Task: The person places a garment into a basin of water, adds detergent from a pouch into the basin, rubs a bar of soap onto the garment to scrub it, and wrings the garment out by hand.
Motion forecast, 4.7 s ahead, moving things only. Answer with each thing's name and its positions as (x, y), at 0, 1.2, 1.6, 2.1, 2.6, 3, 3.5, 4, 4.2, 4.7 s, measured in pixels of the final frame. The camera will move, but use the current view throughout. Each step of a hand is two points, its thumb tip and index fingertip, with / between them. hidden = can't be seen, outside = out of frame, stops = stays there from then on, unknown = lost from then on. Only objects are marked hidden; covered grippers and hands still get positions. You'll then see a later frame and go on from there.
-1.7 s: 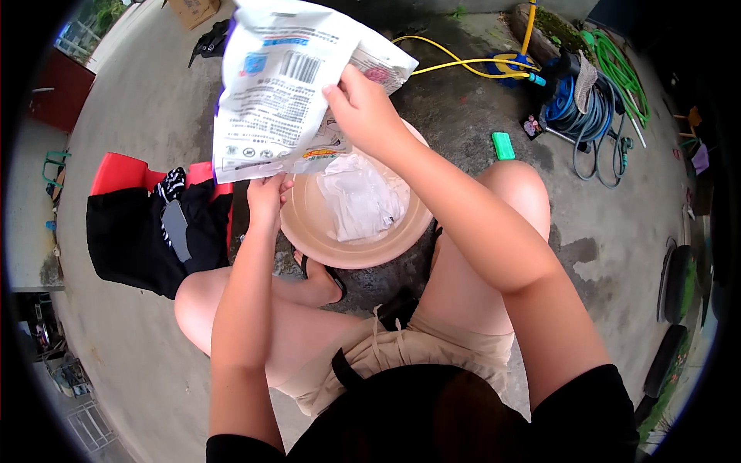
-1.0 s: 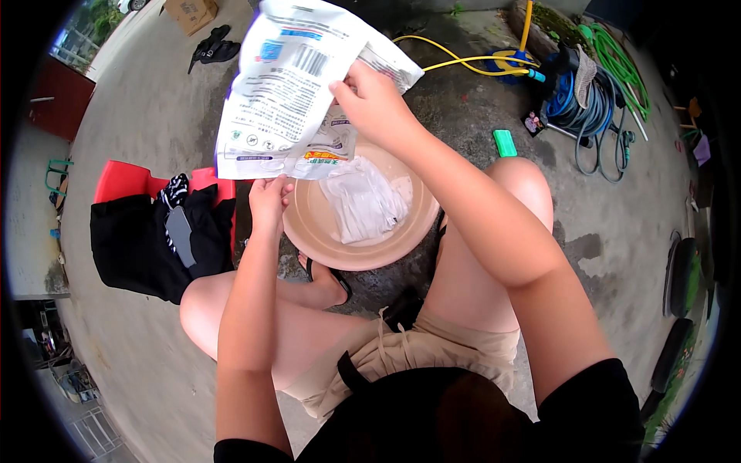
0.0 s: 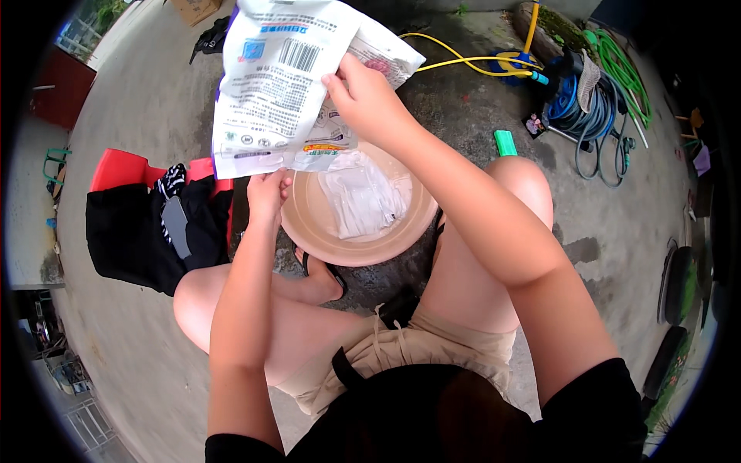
white detergent pouch: (299, 90) (304, 87) (317, 89) (318, 89) (328, 149) (373, 208) (419, 136) (564, 111) (575, 176) (588, 174)
left hand: (287, 172)/(283, 171) (283, 169)/(278, 172) (284, 168)/(280, 171) (256, 152)/(255, 154) (274, 161)/(273, 159) (306, 168)/(306, 162) (312, 161)/(312, 142) (341, 159)/(345, 146) (349, 158)/(354, 146) (345, 161)/(350, 152)
right hand: (333, 82)/(341, 80) (343, 82)/(348, 81) (356, 83)/(360, 83) (381, 84)/(379, 91) (372, 133)/(383, 142) (348, 162)/(349, 146) (451, 76)/(451, 75) (627, 136)/(627, 136) (612, 168)/(612, 167) (622, 162)/(622, 163)

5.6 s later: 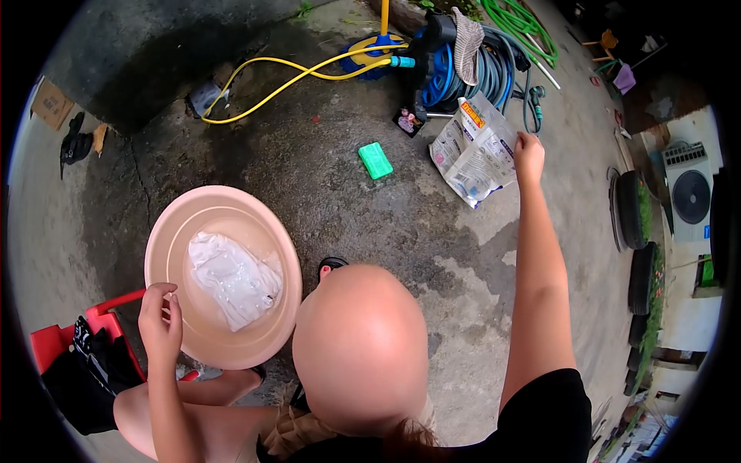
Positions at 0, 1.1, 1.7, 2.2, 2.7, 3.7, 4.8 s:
white detergent pouch: (475, 150) (466, 134) stops
white garment: (234, 279) (234, 279) (228, 282) (223, 280) (156, 283) (212, 280) (188, 285)
left hand: (172, 300)/(173, 292) (175, 308)/(174, 300) (193, 357)/(190, 348) (190, 351)/(188, 344) (190, 352)/(189, 345) (173, 365)/(165, 345) (177, 368)/(169, 362)
right hand: (522, 138)/(521, 134) (467, 96)/(473, 66) (229, 262)/(230, 258) (242, 266)/(249, 266) (162, 262)/(164, 256) (260, 310)/(240, 300) (236, 317)/(220, 302)

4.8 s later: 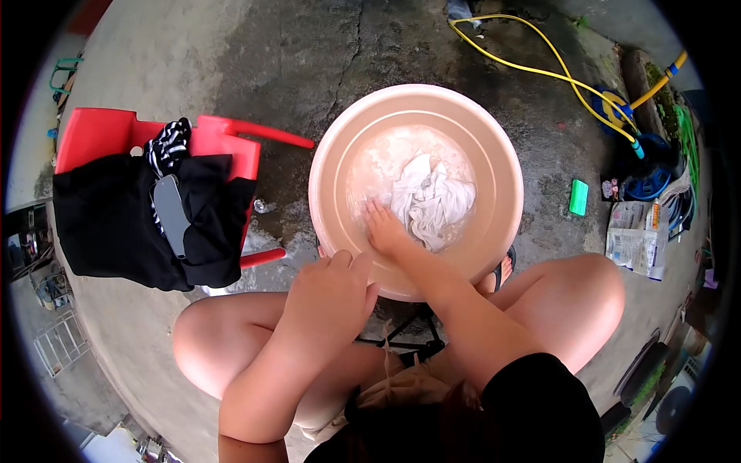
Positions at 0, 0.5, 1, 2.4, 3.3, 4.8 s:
white garment: (432, 200) (432, 200) (449, 188) (391, 342) (412, 385) (495, 400)
left hand: (373, 287)/(363, 273) (371, 272)/(362, 255) (384, 275)/(383, 248) (339, 155)/(392, 155) (404, 174)/(433, 175) (361, 172)/(343, 182)
right hand: (375, 226)/(371, 202) (376, 214)/(368, 193) (388, 216)/(381, 200) (466, 196)/(481, 194) (417, 233)/(431, 187) (474, 187)/(465, 182)

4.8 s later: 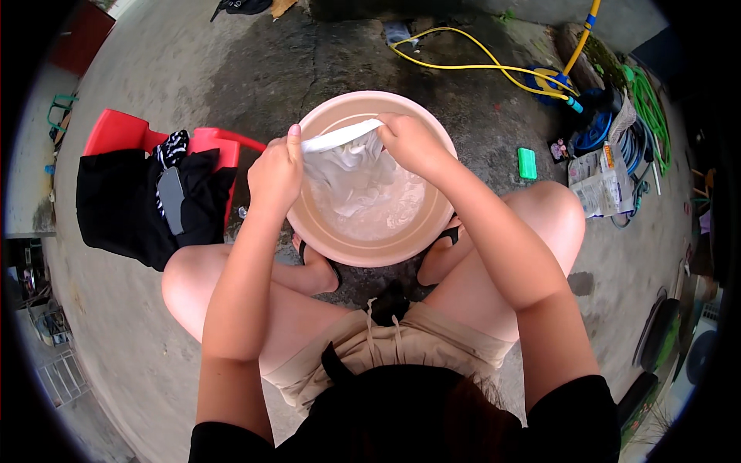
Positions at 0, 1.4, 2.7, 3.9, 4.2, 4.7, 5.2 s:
white garment: (345, 162) (372, 167) (347, 124) (362, 168) (355, 131) (369, 218) (359, 167)
left hand: (296, 128)/(293, 151) (351, 170)/(349, 173) (265, 133)/(270, 110) (305, 162)/(304, 156) (292, 139)/(294, 129) (323, 237)/(324, 235) (298, 154)/(300, 144)
right hand: (379, 130)/(377, 134) (389, 115)/(394, 124) (463, 64)/(446, 54) (427, 117)/(412, 116) (433, 92)/(417, 86) (436, 190)/(425, 196) (434, 105)/(420, 99)

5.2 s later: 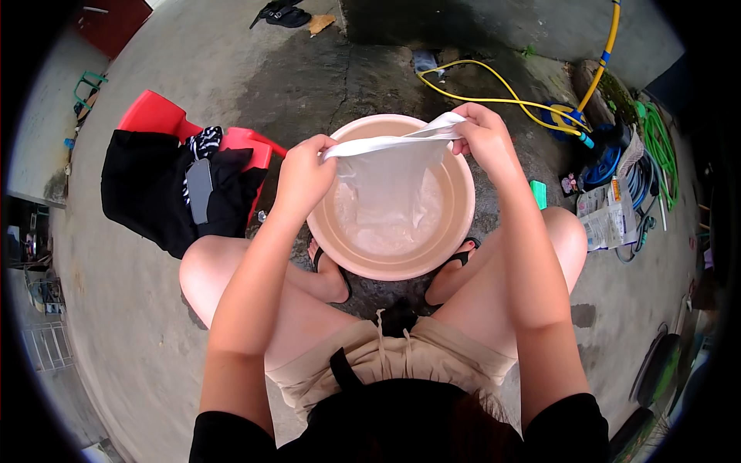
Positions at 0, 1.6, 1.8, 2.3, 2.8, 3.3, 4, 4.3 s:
white garment: (388, 179) (384, 164) (385, 209) (384, 189) (385, 180) (383, 191) (384, 187) (386, 197)
left hand: (333, 161)/(335, 153) (326, 165)/(332, 157) (340, 203)/(344, 204) (339, 170)/(338, 158) (337, 181)/(344, 171) (332, 164)/(335, 156) (333, 172)/(338, 170) (331, 165)/(336, 159)
right hand: (460, 130)/(447, 124) (443, 144)/(435, 145) (439, 167)/(434, 172) (445, 139)/(434, 138) (443, 144)/(439, 150) (450, 127)/(440, 127) (451, 136)/(443, 141) (451, 129)/(442, 132)

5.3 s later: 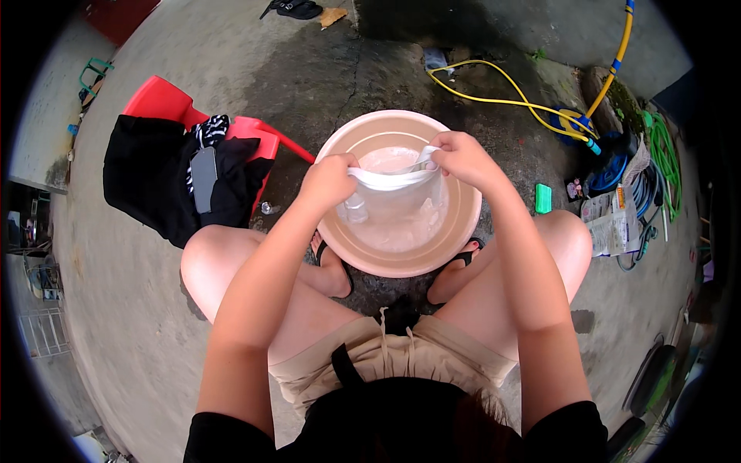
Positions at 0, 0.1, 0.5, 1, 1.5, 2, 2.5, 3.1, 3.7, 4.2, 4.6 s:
white garment: (391, 194) (392, 197) (392, 195) (393, 206) (394, 223) (404, 179) (384, 166) (411, 142) (424, 145) (405, 146) (403, 143)
left hand: (348, 180)/(356, 172) (350, 196)/(357, 190) (370, 198)/(364, 191) (377, 202)/(360, 187) (382, 206)/(395, 207) (385, 140)/(411, 144) (376, 122)/(403, 129) (367, 94)/(395, 106) (378, 125)/(412, 146) (375, 122)/(411, 127) (372, 111)/(405, 114)
right hand: (436, 161)/(430, 158) (426, 169)/(423, 162) (409, 213)/(415, 189) (416, 209)/(435, 193) (400, 200)/(396, 204) (411, 149)/(405, 147) (397, 150)/(417, 103) (396, 141)/(406, 104) (442, 105)/(429, 95) (415, 121)/(416, 95) (415, 136)/(410, 93)

